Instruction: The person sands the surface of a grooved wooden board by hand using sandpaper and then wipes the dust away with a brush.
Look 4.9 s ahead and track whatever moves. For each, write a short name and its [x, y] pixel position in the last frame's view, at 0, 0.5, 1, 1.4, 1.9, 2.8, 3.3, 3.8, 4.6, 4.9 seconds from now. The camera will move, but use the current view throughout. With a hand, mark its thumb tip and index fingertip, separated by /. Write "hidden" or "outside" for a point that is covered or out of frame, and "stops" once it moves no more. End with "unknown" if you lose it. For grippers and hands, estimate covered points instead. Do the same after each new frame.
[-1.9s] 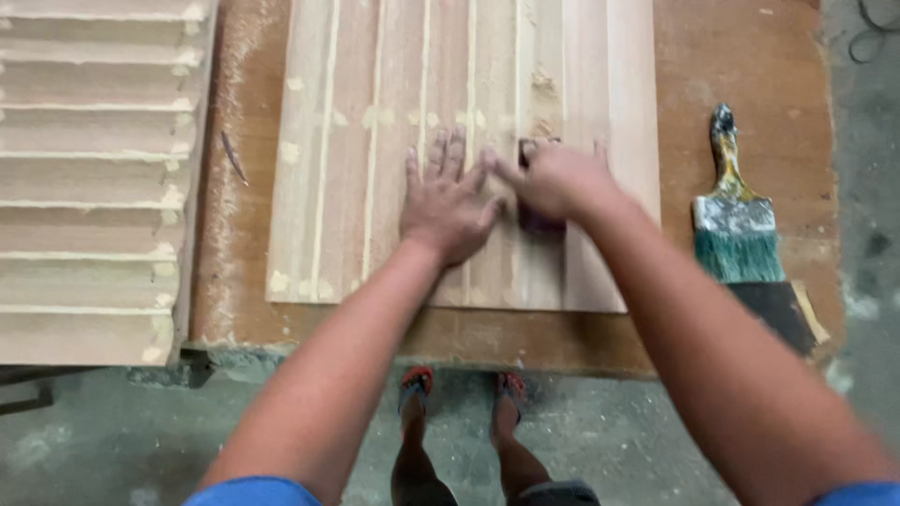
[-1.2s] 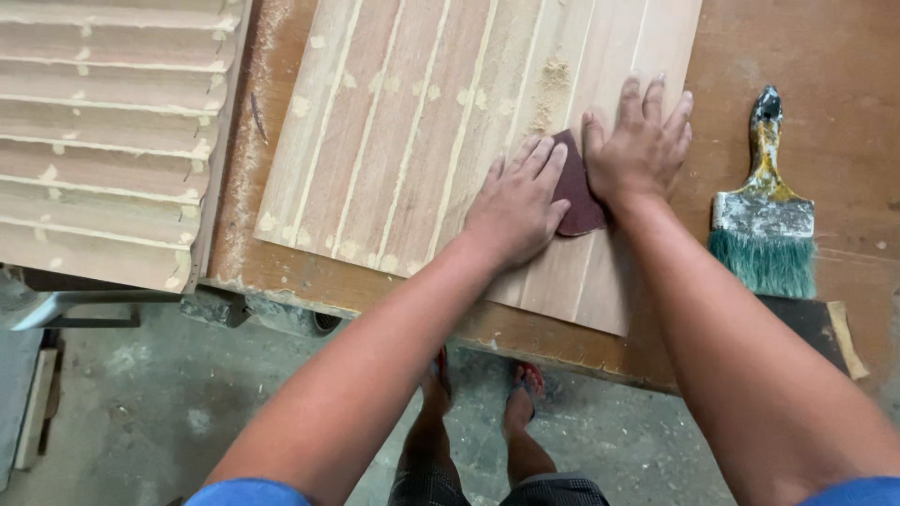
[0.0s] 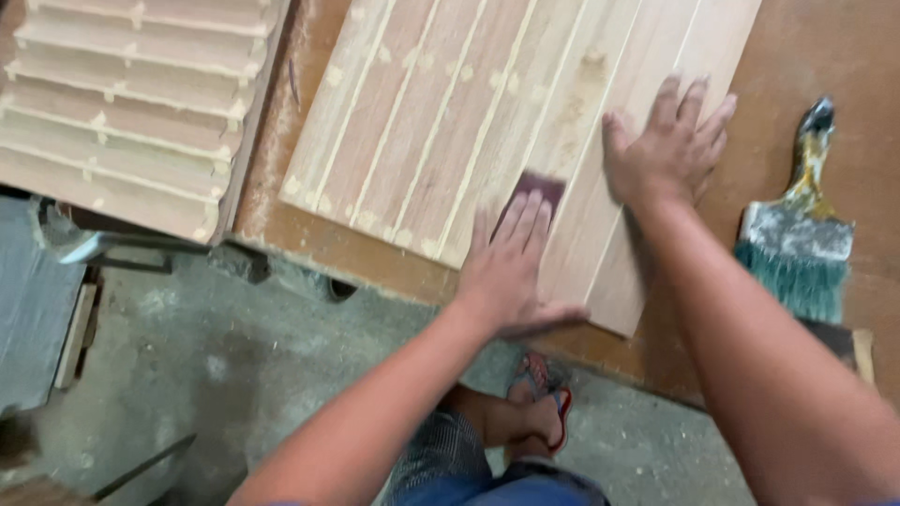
folded maroon sandpaper: [532, 205] [518, 248] [515, 260] [515, 263] [538, 196] [514, 262] [514, 256] [527, 214] [538, 192] [568, 120]
left hand: [591, 312]/[543, 205] [572, 377]/[530, 255] [577, 385]/[529, 265] [575, 382]/[528, 265] [600, 299]/[550, 196] [580, 368]/[527, 259] [592, 366]/[533, 258] [603, 311]/[541, 213] [544, 220]/[552, 184] [636, 185]/[577, 119]
right hand: [609, 111]/[679, 74] [611, 110]/[681, 73] [619, 107]/[681, 70] [621, 108]/[681, 70] [616, 111]/[678, 74] [627, 112]/[678, 72] [625, 117]/[674, 80] [621, 121]/[671, 79] [623, 122]/[667, 82] [623, 132]/[668, 86]

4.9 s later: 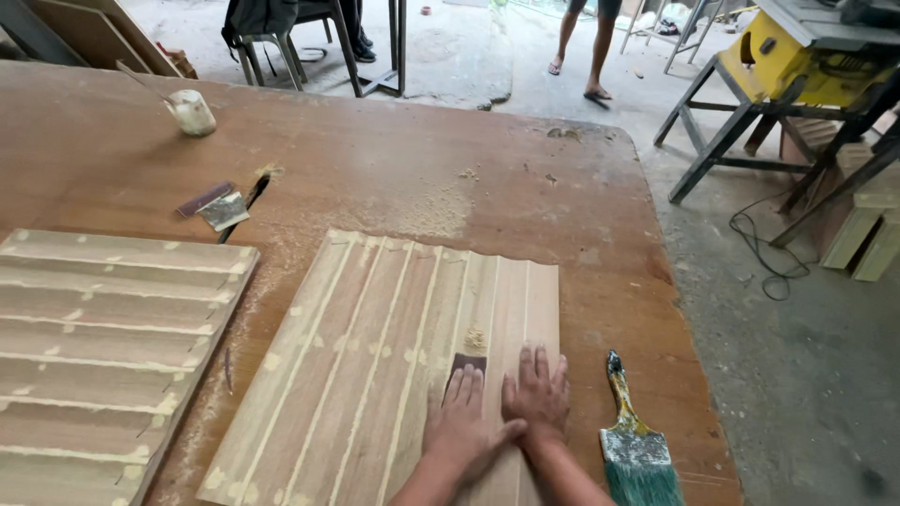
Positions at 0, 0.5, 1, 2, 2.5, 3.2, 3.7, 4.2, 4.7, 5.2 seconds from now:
folded maroon sandpaper: [467, 374] [467, 379] [466, 381] [472, 373] [467, 399] [475, 344] [475, 380] [473, 394] [471, 402] [473, 374]
left hand: [526, 422]/[473, 370] [531, 434]/[476, 377] [531, 445]/[479, 383] [541, 450]/[484, 373] [539, 481]/[480, 395] [530, 380]/[493, 341] [546, 416]/[492, 364] [544, 436]/[488, 384] [544, 445]/[489, 390] [546, 397]/[491, 360]

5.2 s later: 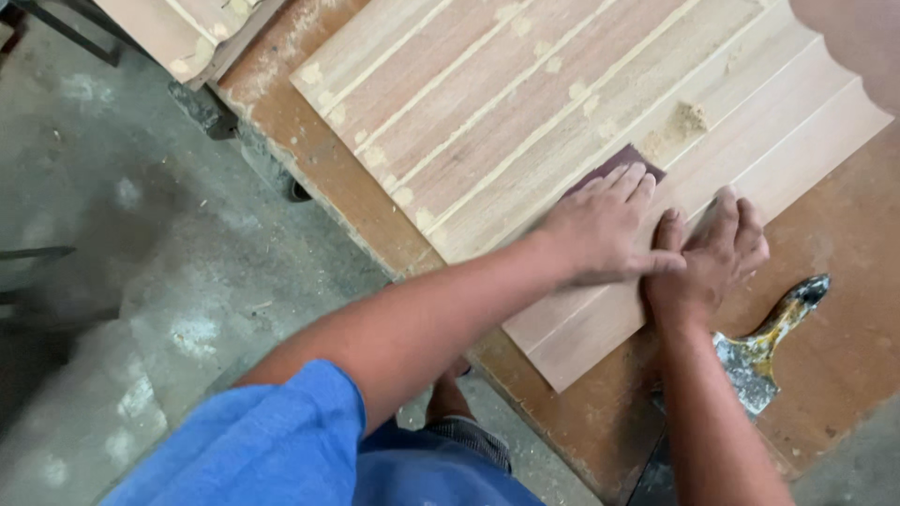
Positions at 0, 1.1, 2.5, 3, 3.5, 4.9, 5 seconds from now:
folded maroon sandpaper: [619, 174] [615, 181] hidden hidden hidden [471, 312] [493, 294]
left hand: [688, 262]/[651, 174] [633, 306]/[626, 184] unknown
right hand: [672, 212]/[723, 192] [674, 217]/[720, 194] [584, 188]/[639, 171] unknown

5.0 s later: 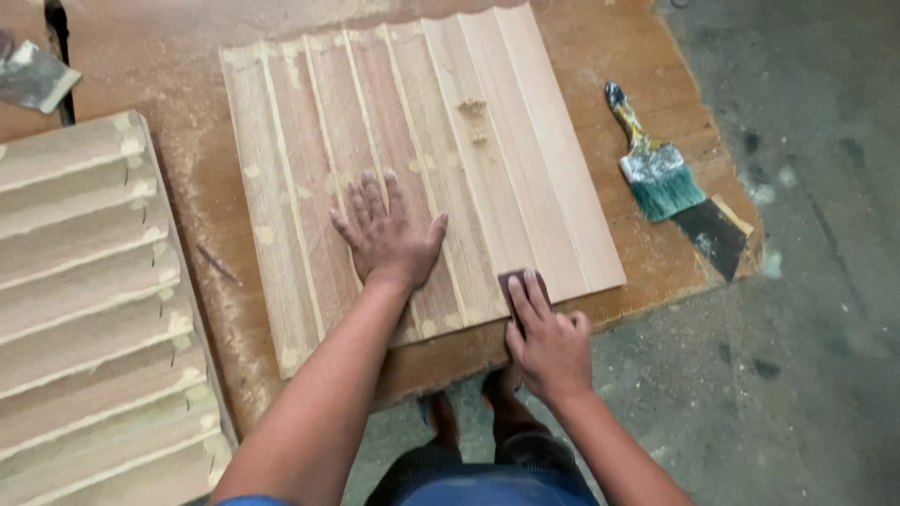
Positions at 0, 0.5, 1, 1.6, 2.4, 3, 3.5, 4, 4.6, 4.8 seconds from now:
folded maroon sandpaper: [525, 297] [527, 317] [527, 316] [524, 298] [535, 315] [535, 316] [531, 299] [522, 288] [525, 293] [535, 319]
right hand: [514, 337]/[510, 290] [519, 347]/[512, 298] [517, 346]/[513, 297] [511, 337]/[511, 289] [526, 351]/[516, 300] [528, 357]/[516, 300] [523, 347]/[512, 290] [520, 342]/[512, 284] [522, 347]/[515, 289] [526, 357]/[519, 297]

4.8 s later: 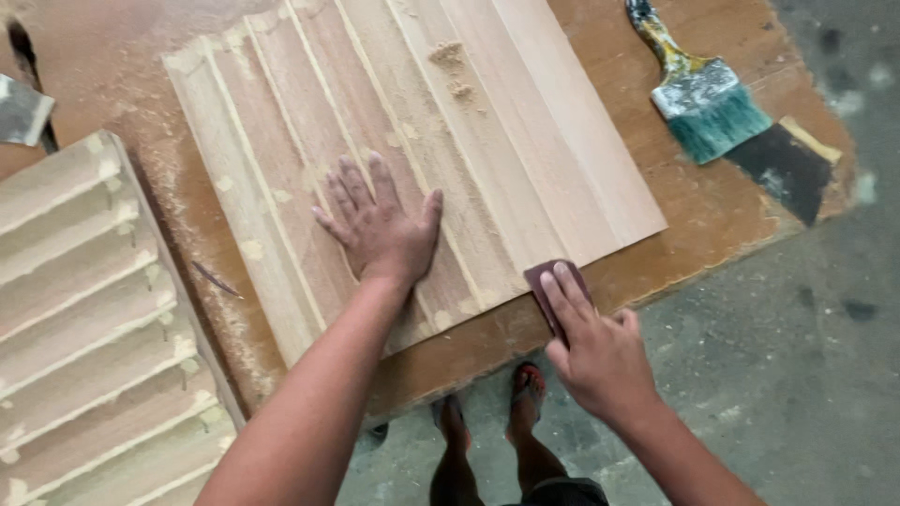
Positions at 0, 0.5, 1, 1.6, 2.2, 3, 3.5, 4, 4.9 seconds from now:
folded maroon sandpaper: [560, 294] [560, 289] [544, 261] [544, 268] [548, 268] [549, 277] [537, 261] [572, 302] [559, 284]
right hand: [554, 338]/[539, 271] [558, 339]/[540, 274] [545, 318]/[525, 255] [545, 319]/[525, 256] [547, 324]/[539, 264] [550, 327]/[533, 264] [541, 310]/[525, 248] [571, 350]/[553, 288] [557, 330]/[532, 271]

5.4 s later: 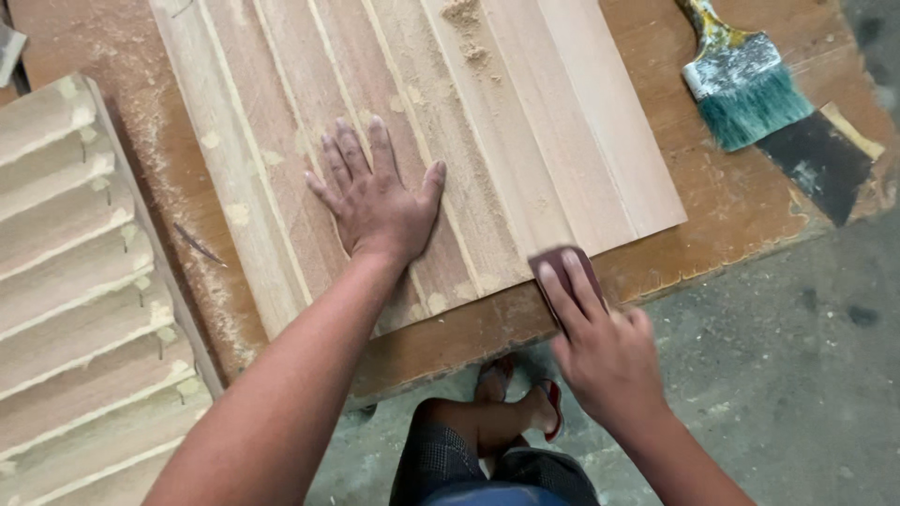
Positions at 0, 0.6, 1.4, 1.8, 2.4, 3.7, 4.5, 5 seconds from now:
folded maroon sandpaper: [567, 284] [571, 285] [549, 235] [556, 262] [557, 289] [585, 291] [564, 280] [559, 251]
left hand: [441, 165]/[372, 121] [441, 164]/[372, 120] [444, 170]/[382, 126] [444, 167]/[378, 122] [445, 160]/[379, 113] [596, 312]/[590, 238] [608, 304]/[558, 251] [609, 297]/[560, 228]
right hand: [555, 325]/[545, 258] [557, 328]/[547, 262] [544, 297]/[525, 233] [548, 314]/[538, 249] [556, 335]/[544, 265] [581, 149]/[564, 129] [517, 90]/[521, 36] [517, 99]/[524, 46]

